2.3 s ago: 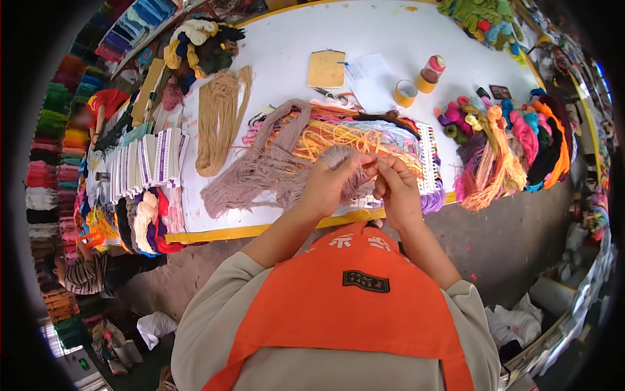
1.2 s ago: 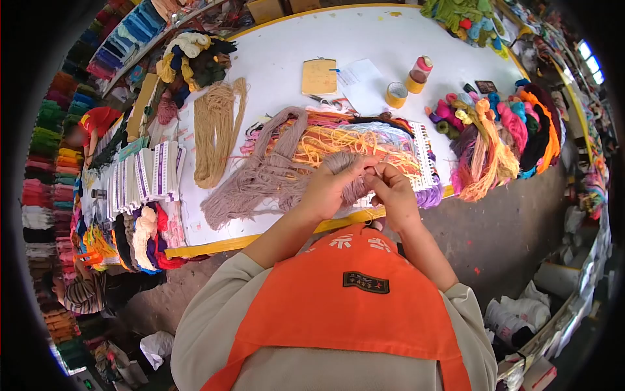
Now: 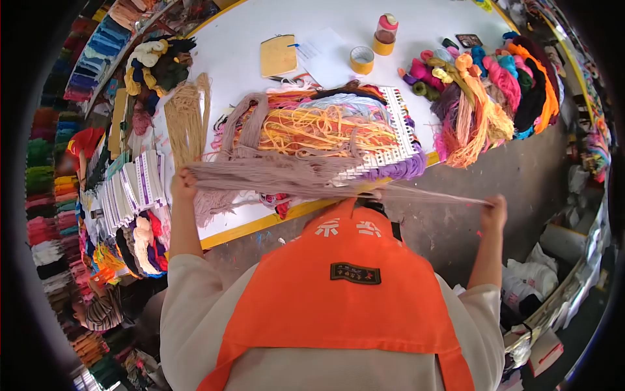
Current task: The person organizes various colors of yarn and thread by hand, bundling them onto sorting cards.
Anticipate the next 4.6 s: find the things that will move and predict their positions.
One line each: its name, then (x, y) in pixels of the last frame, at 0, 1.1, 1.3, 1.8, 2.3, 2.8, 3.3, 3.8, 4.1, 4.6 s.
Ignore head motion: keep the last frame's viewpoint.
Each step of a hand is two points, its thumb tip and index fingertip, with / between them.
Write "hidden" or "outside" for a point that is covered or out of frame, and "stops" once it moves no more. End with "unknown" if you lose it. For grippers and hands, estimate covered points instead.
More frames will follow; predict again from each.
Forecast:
mauve yarn skein: (249, 176) (304, 157) (304, 156) (307, 150) (306, 153) (283, 147) (275, 152) (250, 170) (248, 179) (262, 177)
small bunch of mauve strands: (435, 195) (379, 155) (373, 154) (377, 151) (384, 156) (347, 154) hidden hidden hidden hidden
left hand: (182, 165)/(182, 168) (379, 160)/(381, 163) (366, 157)/(366, 164) (375, 146)/(375, 153) (384, 157)/(384, 159) (253, 135)/(258, 139) (321, 116)/(346, 115) (321, 132)/(341, 126) (310, 137)/(332, 133) (332, 146)/(349, 139)
right hand: (496, 198)/(499, 203) (384, 154)/(386, 153) (385, 156)/(386, 154) (385, 156)/(385, 154) (385, 158)/(384, 155) (382, 164)/(384, 152) (343, 137)/(343, 133) (333, 150)/(332, 147) (344, 145)/(340, 148) (343, 154)/(342, 154)

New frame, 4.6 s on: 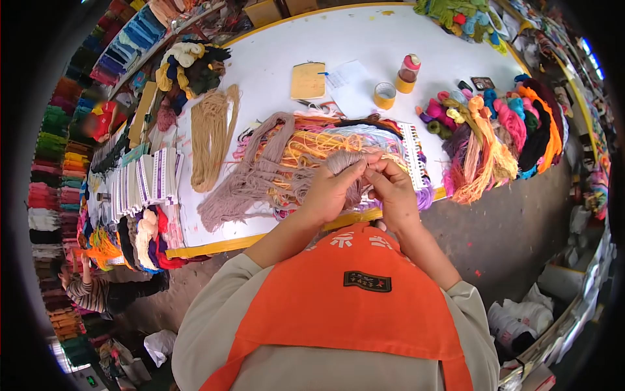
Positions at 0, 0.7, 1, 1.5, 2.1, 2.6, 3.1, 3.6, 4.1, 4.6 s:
mauve yarn skein: (296, 181) (298, 180) (298, 181) (301, 180) (306, 178) (309, 174) (289, 174) (300, 168) (330, 181) (327, 178)
small bunch of mauve strands: hidden hidden hidden hidden hidden hidden (436, 192) (442, 239) (401, 185) (393, 183)
left hand: (362, 162)/(375, 159) (355, 154)/(372, 153) (354, 153)/(378, 154) (362, 157)/(383, 155) (372, 162)/(382, 156) (377, 155)/(385, 152) (245, 147)/(247, 149) (328, 152)/(332, 155) (400, 187)/(401, 191) (382, 183)/(380, 189)
right hand: (369, 171)/(367, 171) (375, 167)/(372, 165) (375, 166)/(372, 164) (378, 167)/(375, 166) (384, 170)/(383, 169) (391, 167)/(388, 171) (484, 178)/(484, 180) (468, 200)/(466, 201) (407, 183)/(407, 182) (407, 183)/(407, 182)

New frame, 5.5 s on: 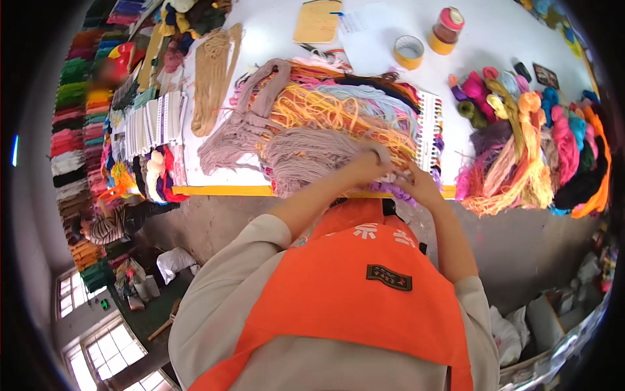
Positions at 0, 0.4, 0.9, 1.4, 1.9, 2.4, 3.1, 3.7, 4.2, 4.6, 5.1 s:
mauve yarn skein: (298, 153) (281, 144) (255, 181) (233, 196) (228, 200) (228, 204) (229, 208) (263, 151) (259, 147) (315, 151) (320, 152)
small bunch of mauve strands: (395, 174) (354, 162) hidden hidden hidden hidden hidden hidden hidden hidden hidden
small bunch of mauve strands: hidden hidden hidden hidden hidden hidden hidden (441, 221) (445, 248) (411, 172) (411, 172)
left hand: (389, 167)/(385, 171) (256, 115)/(264, 122) (314, 159)/(350, 165) (296, 186)/(324, 190) (286, 193)/(316, 193) (288, 210)/(319, 205) (285, 203)/(319, 205) (214, 123)/(211, 125) (286, 124)/(293, 124) (408, 175)/(409, 178) (410, 177)/(410, 182)
right hand: (396, 184)/(404, 173) (395, 187)/(403, 173) (338, 182)/(340, 175) (325, 200)/(323, 199) (317, 205)/(316, 203) (314, 210)/(312, 205) (316, 217)/(315, 217) (494, 243)/(493, 242) (490, 223)/(490, 217) (418, 172)/(419, 172) (416, 175)/(417, 173)

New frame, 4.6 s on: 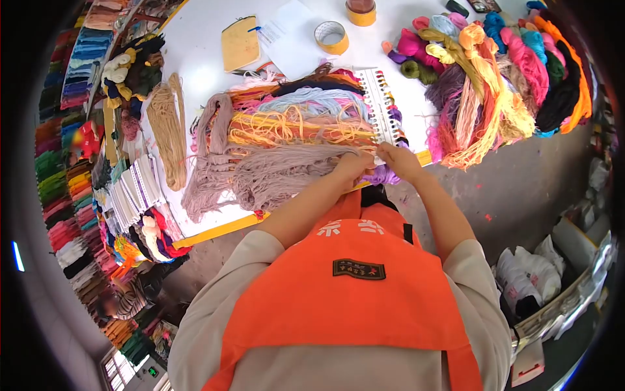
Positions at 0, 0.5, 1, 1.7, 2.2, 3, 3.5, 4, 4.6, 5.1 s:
mauve yarn skein: (273, 171) (279, 169) (277, 167) (274, 167) (236, 174) (198, 236) (197, 240) (200, 237) (204, 234) (209, 232)
small bunch of mauve strands: (374, 154) (375, 155) (366, 151) (364, 149) (310, 162) hidden hidden hidden hidden hidden
left hand: (372, 159)/(374, 161) (376, 160)/(377, 165) (359, 148)/(359, 155) (353, 158)/(353, 162) (203, 155)/(213, 154) (236, 216)/(258, 211) (231, 223)/(254, 215) (224, 201)/(260, 199) (244, 212)/(271, 205) (267, 206)/(278, 203)
right hand: (381, 152)/(384, 152) (380, 156)/(381, 153) (378, 157)/(377, 154) (377, 155)/(378, 151) (375, 158)/(377, 151) (269, 214)/(269, 212) (268, 218)/(270, 217) (273, 214)/(272, 216) (273, 218)/(275, 217) (290, 225)/(290, 226)

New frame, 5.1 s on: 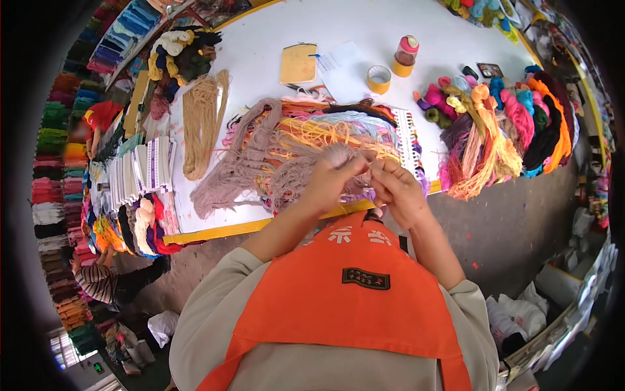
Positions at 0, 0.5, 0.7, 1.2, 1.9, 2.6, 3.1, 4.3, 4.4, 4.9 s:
mauve yarn skein: (288, 176) (266, 181) (270, 173) (330, 163) (331, 159) (334, 161) (331, 151) (235, 137) (246, 133) (250, 119)
small bunch of mauve strands: hidden (441, 209) (453, 223) (408, 173) (402, 170) (410, 170) (377, 167) hidden hidden hidden
left hand: (358, 158)/(364, 161) (205, 161)/(204, 162) (230, 148)/(234, 145) (406, 175)/(406, 179) (396, 171)/(394, 176) (412, 174)/(413, 178) (335, 154)/(333, 158) (226, 112)/(231, 112) (240, 108)/(247, 109) (244, 91)/(254, 92)
right hand: (377, 173)/(373, 177) (504, 207)/(502, 210) (516, 209)/(512, 207) (413, 172)/(413, 173) (412, 172)/(412, 172) (413, 175)/(410, 172) (407, 180)/(410, 170) (297, 115)/(299, 116) (276, 109)/(279, 112) (256, 120)/(257, 105)

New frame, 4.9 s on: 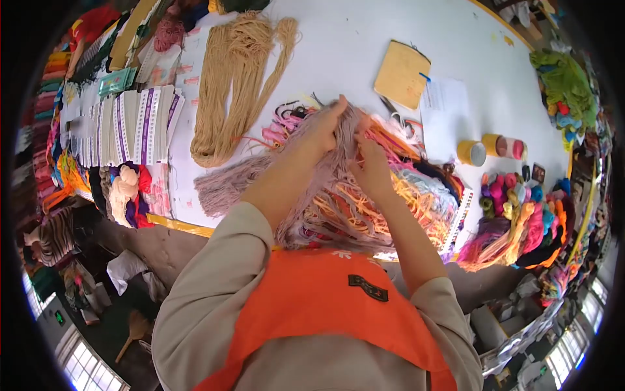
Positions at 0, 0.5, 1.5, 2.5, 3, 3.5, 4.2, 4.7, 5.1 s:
mauve yarn skein: (337, 147) (241, 251) outside (450, 356) (463, 338) (496, 293) (515, 314) (541, 300) (551, 257)
left hand: (341, 97)/(356, 107) (106, 209)/(153, 167) unknown
right hand: (353, 162)/(361, 139) (390, 239)/(393, 229) (439, 321)/(453, 308) (462, 313)/(471, 308) (466, 340)/(478, 342) (499, 313)/(513, 304) (512, 306)/(511, 301) (548, 306)/(550, 295) (557, 250)/(566, 245)

